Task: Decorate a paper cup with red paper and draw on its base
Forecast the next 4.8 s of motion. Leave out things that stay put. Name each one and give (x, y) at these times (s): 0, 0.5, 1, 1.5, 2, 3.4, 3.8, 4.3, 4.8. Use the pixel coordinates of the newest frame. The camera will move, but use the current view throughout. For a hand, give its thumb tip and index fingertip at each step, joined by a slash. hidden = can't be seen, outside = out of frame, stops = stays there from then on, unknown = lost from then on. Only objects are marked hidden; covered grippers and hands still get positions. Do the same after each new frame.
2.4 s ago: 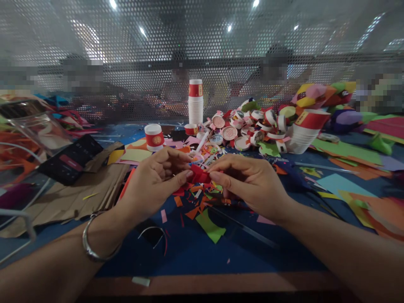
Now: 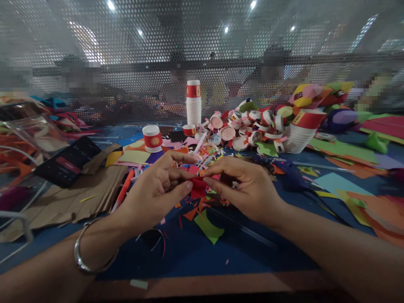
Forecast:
small red paper strip: (198, 185) (198, 184) (201, 184) (199, 180) (196, 179) (197, 177) stops
left hand: (197, 183)/(196, 163) (202, 182)/(196, 164) (203, 185)/(197, 161) (203, 187)/(197, 163) (202, 185)/(190, 163) (197, 177)/(196, 182) (199, 176)/(196, 178) (201, 181)/(190, 185) (198, 177)/(191, 182)
right hand: (206, 180)/(202, 179) (207, 180)/(205, 183) (206, 181)/(204, 181) (202, 182)/(205, 179) (201, 181)/(207, 184) (203, 176)/(204, 176) (201, 178)/(202, 180) (200, 180)/(202, 185) (196, 184)/(203, 185)

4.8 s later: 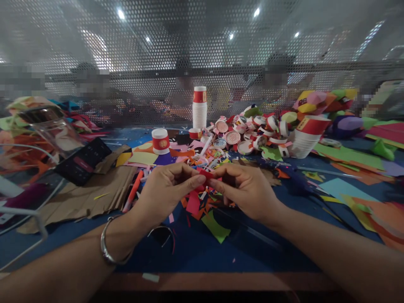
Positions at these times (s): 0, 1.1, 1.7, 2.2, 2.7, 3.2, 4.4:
left hand: (207, 177)/(200, 182) (207, 182)/(200, 164) (209, 181)/(203, 181) (210, 183)/(208, 191) (212, 189)/(207, 191) (210, 187)/(202, 195) (208, 176)/(200, 185)
right hand: (205, 184)/(211, 185) (208, 177)/(211, 179) (209, 177)/(212, 183) (209, 181)/(211, 184) (211, 176)/(212, 184) (213, 175)/(214, 183) (222, 169)/(222, 174)

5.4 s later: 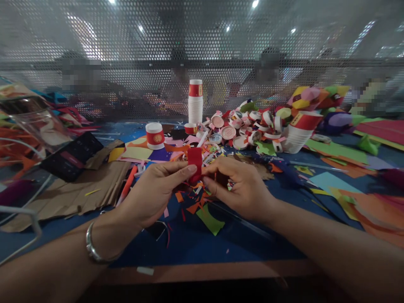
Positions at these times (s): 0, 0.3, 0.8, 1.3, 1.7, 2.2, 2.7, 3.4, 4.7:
small red paper strip: (195, 164) (200, 168) (203, 168) (201, 166) (203, 169) (201, 171) (203, 171) (199, 169) (201, 175)
left hand: (201, 167)/(200, 172) (199, 170)/(199, 184) (207, 181)/(209, 166) (207, 180)/(203, 164) (205, 180)/(199, 153) (202, 181)/(197, 145) (204, 182)/(195, 155) (207, 175)/(201, 180) (201, 183)/(201, 193)
right hand: (206, 180)/(203, 182) (208, 182)/(210, 188) (206, 181)/(204, 183) (205, 179)/(205, 180) (204, 181)/(206, 183) (199, 186)/(207, 184) (199, 184)/(212, 184) (203, 185)/(209, 189) (209, 176)/(209, 179)

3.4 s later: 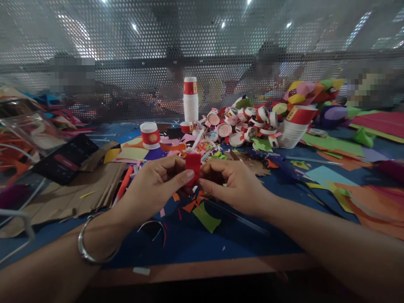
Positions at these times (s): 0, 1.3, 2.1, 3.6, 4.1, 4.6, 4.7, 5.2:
small red paper strip: (193, 167) (195, 174) (197, 176) (197, 182) (198, 171) (199, 158) (199, 159) (201, 166)
left hand: (200, 174)/(195, 179) (195, 181)/(196, 191) (202, 189)/(195, 199) (200, 185)/(192, 192) (204, 173)/(196, 174) (204, 160)/(198, 162) (202, 158)/(196, 161) (203, 166)/(201, 166)
right hand: (197, 184)/(204, 188) (203, 175)/(203, 178) (198, 176)/(207, 175) (196, 177)/(201, 177) (206, 170)/(208, 167) (209, 167)/(206, 166) (207, 167)/(205, 166) (206, 167)/(210, 171)

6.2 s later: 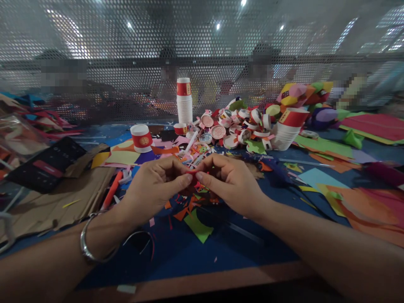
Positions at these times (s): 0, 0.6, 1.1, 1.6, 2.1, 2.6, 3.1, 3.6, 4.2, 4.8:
left hand: (197, 177)/(190, 177) (194, 174)/(193, 175) (192, 178)/(194, 175) (193, 171)/(188, 171) (193, 175)/(190, 178) (199, 179)/(195, 177) (194, 170)/(190, 177) (195, 169)/(194, 170) (198, 174)/(194, 174) (191, 175)/(191, 181)
right hand: (194, 176)/(199, 176) (192, 180)/(199, 174) (191, 185)/(197, 183) (197, 179)/(196, 175) (198, 178)/(199, 180) (197, 175)/(200, 178) (195, 173)/(198, 172) (197, 171)/(200, 177) (197, 175)/(201, 179) (197, 176)/(197, 180)

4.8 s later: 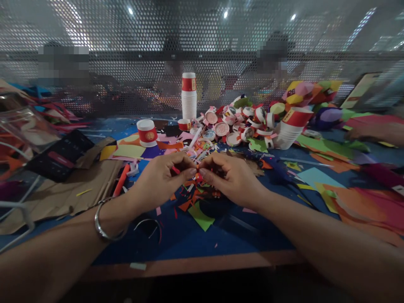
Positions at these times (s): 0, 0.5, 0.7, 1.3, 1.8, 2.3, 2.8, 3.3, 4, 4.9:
small red paper strip: (197, 169) (183, 153) (186, 155) (187, 158) (185, 156) (183, 154) (185, 156) (191, 160) stops
black scissors: hidden hidden hidden (217, 176) (212, 173) (211, 168) (212, 166) (212, 170) (208, 168) (207, 166)
left hand: (196, 170)/(196, 175) (190, 154)/(182, 159) (190, 156)/(185, 160) (189, 160)/(190, 155) (185, 158)/(184, 154) (180, 156)/(182, 151) (185, 155)/(180, 151) (190, 160)/(174, 158) (191, 162)/(168, 167) (191, 162)/(164, 168)
right hand: (201, 171)/(201, 174) (218, 197)/(218, 195) (220, 197)/(220, 198) (217, 172)/(223, 176) (204, 168)/(210, 173) (208, 158)/(214, 169) (208, 156)/(214, 167) (206, 156)/(207, 178) (204, 158)/(211, 182) (204, 158)/(213, 182)

